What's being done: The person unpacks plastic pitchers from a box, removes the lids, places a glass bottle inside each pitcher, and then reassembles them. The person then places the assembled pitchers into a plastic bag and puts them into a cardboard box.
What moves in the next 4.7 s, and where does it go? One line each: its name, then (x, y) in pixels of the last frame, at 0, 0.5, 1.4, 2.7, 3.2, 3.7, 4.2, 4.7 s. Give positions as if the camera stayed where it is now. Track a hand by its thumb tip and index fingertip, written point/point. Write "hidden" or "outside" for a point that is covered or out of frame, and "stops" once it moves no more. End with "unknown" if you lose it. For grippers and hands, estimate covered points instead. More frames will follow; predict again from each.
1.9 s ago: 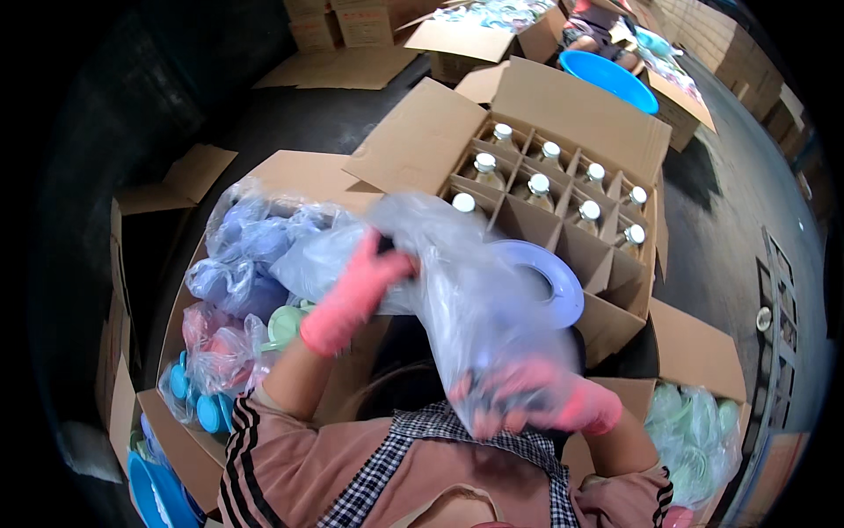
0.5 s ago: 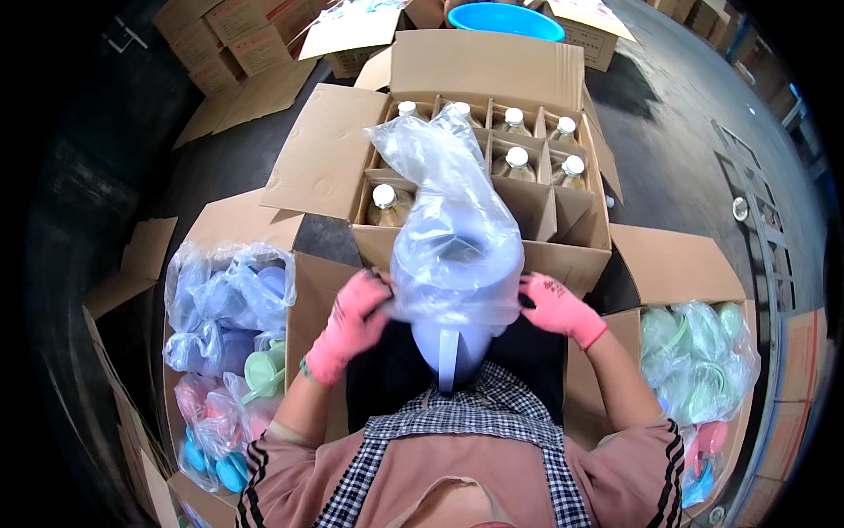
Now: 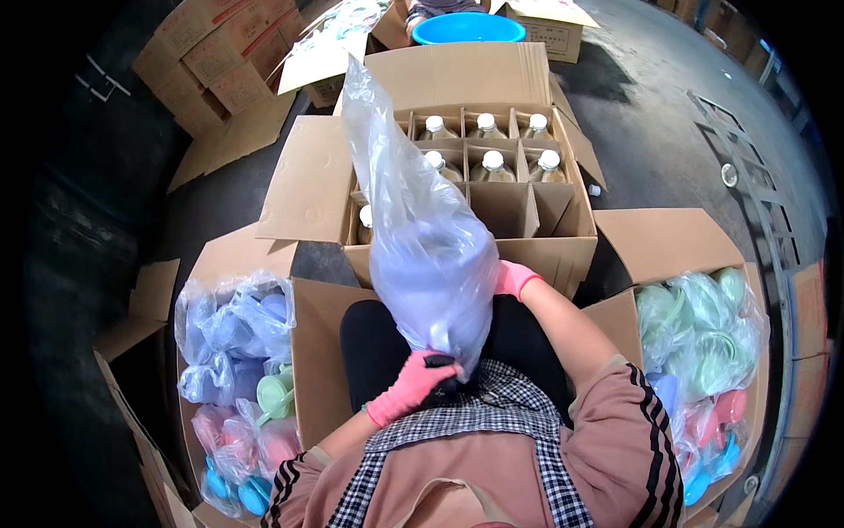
purple plastic pitcher: (435, 290) (381, 290) (436, 276) (578, 291) (541, 270) (566, 298) (666, 334) (700, 413)
clear plastic bag: (415, 231) (372, 242) (426, 246) (574, 251) (533, 237) (566, 267) (667, 310) (707, 393)
green plastic pitcher: (712, 359) (712, 359) (712, 359) (712, 359) (706, 383) (743, 428) (728, 488) (776, 447)
clear plastic bag: (712, 356) (712, 356) (712, 356) (712, 356) (701, 382) (742, 434) (732, 485) (795, 424)
left hand: (457, 369)/(459, 366) (311, 325)/(319, 314) (367, 330)/(375, 313) (566, 279)/(570, 267) (482, 302)/(489, 290) (509, 319)/(520, 308) (615, 356)/(627, 348) (674, 397)/(680, 384)
right hand: (473, 289)/(463, 284) (458, 379)/(464, 343) (481, 419)/(486, 391) (712, 354)/(742, 337) (703, 392)/(714, 372) unknown

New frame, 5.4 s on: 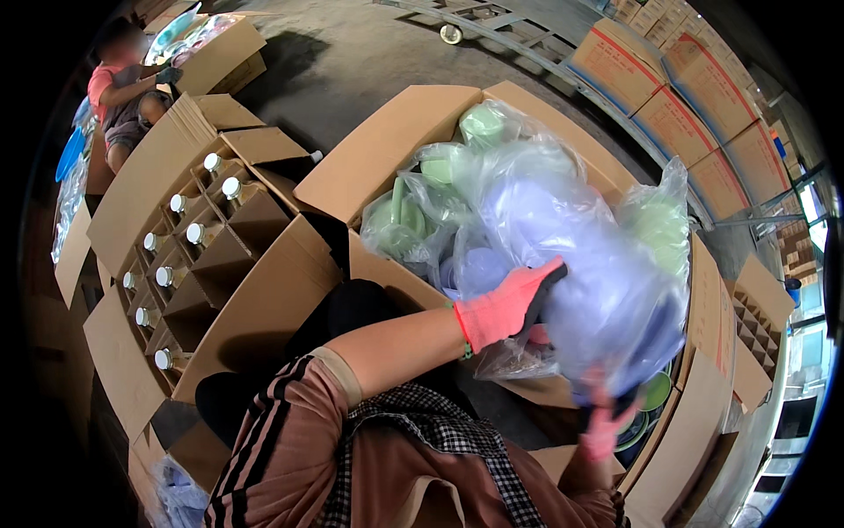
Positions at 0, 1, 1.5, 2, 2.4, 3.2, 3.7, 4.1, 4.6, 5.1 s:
purple plastic pitcher: (587, 271) (570, 226) (531, 221) (487, 214) (513, 215) stops
clear plastic bag: (574, 257) (551, 239) (512, 229) (487, 227) (504, 227) (504, 227) hidden hidden hidden hidden
green plastic pitcher: (655, 224) (655, 224) (655, 224) (655, 224) (655, 224) (700, 331) (317, 352) (211, 437) (188, 435) (238, 351)
clear plastic bag: (658, 215) (658, 215) (658, 215) (658, 215) (658, 215) (689, 303) (301, 437) (147, 479) (169, 471) (258, 420)
left hand: (563, 296)/(564, 266) (472, 201)/(462, 181) (488, 235)/(495, 225) (466, 231)/(461, 220) (452, 258)/(446, 222) (366, 331)/(373, 302) (271, 371)/(207, 294) (198, 440)/(162, 387) (267, 448)/(222, 411) (289, 427)/(233, 387)
right hand: (586, 391)/(630, 356) (661, 279)/(654, 243) (613, 182)/(587, 177) (505, 193)/(501, 204) (546, 241)/(558, 238) (642, 331)/(653, 334) (614, 428)/(606, 509) (96, 434)/(84, 438) (156, 454)/(80, 362) (336, 369)/(321, 328)

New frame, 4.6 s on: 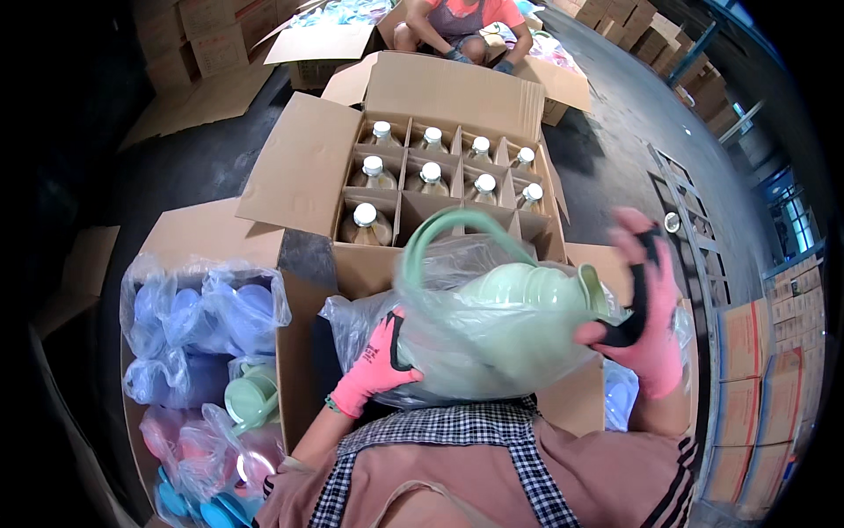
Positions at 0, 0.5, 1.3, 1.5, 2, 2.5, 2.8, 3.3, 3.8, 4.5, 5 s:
green plastic pitcher: (494, 330) (517, 309) (537, 262) (500, 298) (498, 300) (457, 303) (449, 304) (452, 309) (465, 327) (446, 311) (446, 311)
clear plastic bag: (455, 337) (463, 359) (447, 356) (406, 374) (395, 327) hidden hidden hidden hidden hidden hidden
round green pitcher base lid: hidden hidden (629, 189) (554, 213) (536, 210) (459, 240) (452, 237) (462, 240) (501, 220) (315, 201) (305, 201)
left hand: (421, 379)/(402, 313) (454, 381)/(446, 313) (439, 369)/(434, 358) (431, 317)/(423, 308) (465, 350)/(435, 306) (430, 359)/(411, 336) (404, 224)/(392, 203) (458, 246)/(427, 211) (485, 289)/(470, 227) (331, 223)/(324, 218) (314, 230)/(307, 227)
right hand: (568, 337)/(616, 226) (562, 381)/(558, 350) (571, 315)/(562, 305) (514, 378)/(511, 368) (541, 323)/(533, 322) (461, 374)/(458, 368) (465, 367)/(462, 367) (529, 231)/(511, 220) (568, 179)/(524, 164) (384, 140)/(395, 147) (373, 239)/(357, 219)

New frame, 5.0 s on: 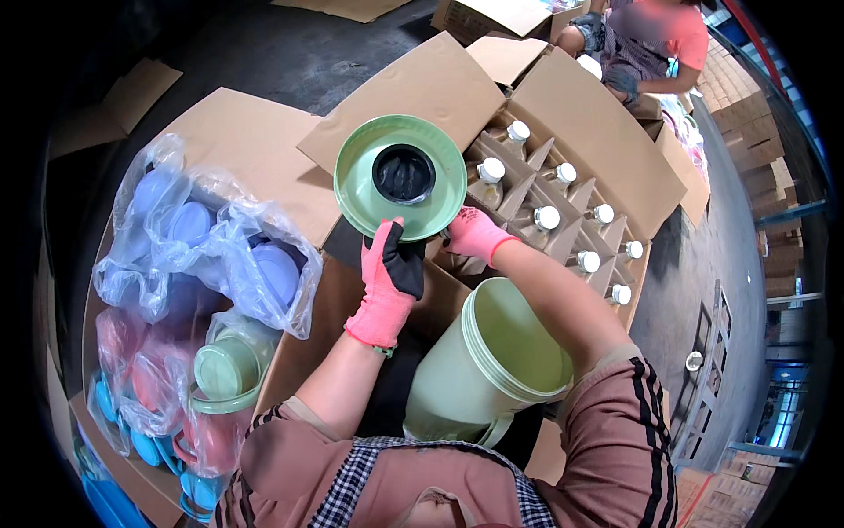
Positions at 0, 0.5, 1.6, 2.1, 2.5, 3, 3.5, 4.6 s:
round green pitcher base lid: (401, 177) (395, 236) (445, 338) (492, 308) (567, 321) (559, 351) (551, 341) (650, 336)
silvered glass bottle: (455, 251) (569, 238) (586, 353) (563, 391) stops
left hand: (393, 222)/(386, 210) (383, 235)/(414, 221) (497, 329)/(537, 312) (512, 279)/(529, 257) (545, 318)/(549, 270) (492, 398)/(537, 330) (541, 306)/(541, 297) (580, 356)/(574, 299)
right hand: (447, 248)/(439, 215) (650, 212)/(656, 201) (583, 357)/(601, 304) (631, 337)/(591, 305) (620, 317)/(588, 298) (596, 364)/(584, 340) (609, 334)/(577, 320) (643, 390)/(707, 340)

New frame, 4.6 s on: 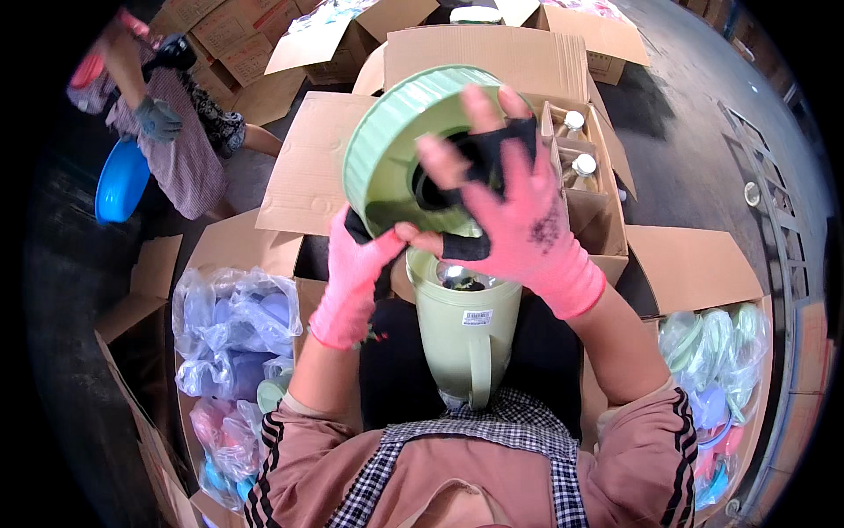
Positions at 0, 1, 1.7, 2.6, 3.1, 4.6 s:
green plastic pitcher: (466, 330) (466, 330) (466, 330) (466, 330) (466, 330) (447, 350)
round green pitcher base lid: (442, 161) (457, 215) (469, 245) (468, 261) (456, 260) (476, 278)
left hand: (406, 225)/(394, 191) (432, 265)/(422, 198) (449, 299)/(438, 251) (444, 339)/(444, 285) (403, 237)/(416, 223) (412, 239)/(439, 215)
right hand: (435, 204)/(456, 107) (530, 162)/(502, 171) (524, 212)/(492, 207) (511, 329)/(507, 278) (520, 241)/(502, 231) (529, 259)/(521, 241)

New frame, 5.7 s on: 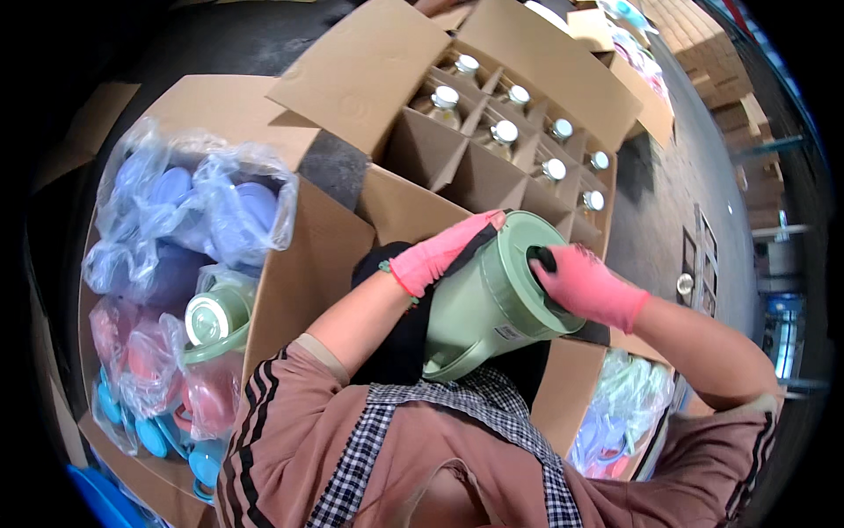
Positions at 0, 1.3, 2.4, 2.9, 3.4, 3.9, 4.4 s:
green plastic pitcher: (485, 310) (493, 313) (544, 315) (584, 365) (505, 318) (531, 324) (557, 386)
clear plastic bag: hidden hidden (466, 370) (460, 384) (321, 120) (455, 238) (767, 464)
round green pitcher base lid: (538, 273) (530, 279) (598, 261) (657, 346) (542, 248) (564, 244) (580, 254)
left hand: (502, 218)/(526, 230) (510, 217)/(528, 224) (395, 290)/(400, 264) (433, 322)/(442, 326) (181, 75)/(187, 50) (233, 207)/(183, 145) (406, 391)/(441, 362)
right hand: (541, 275)/(543, 268) (542, 278)/(536, 274) (514, 369)/(517, 361) (581, 412)/(586, 407) (480, 388)/(479, 373) (489, 403)/(488, 370) (613, 280)/(611, 245)

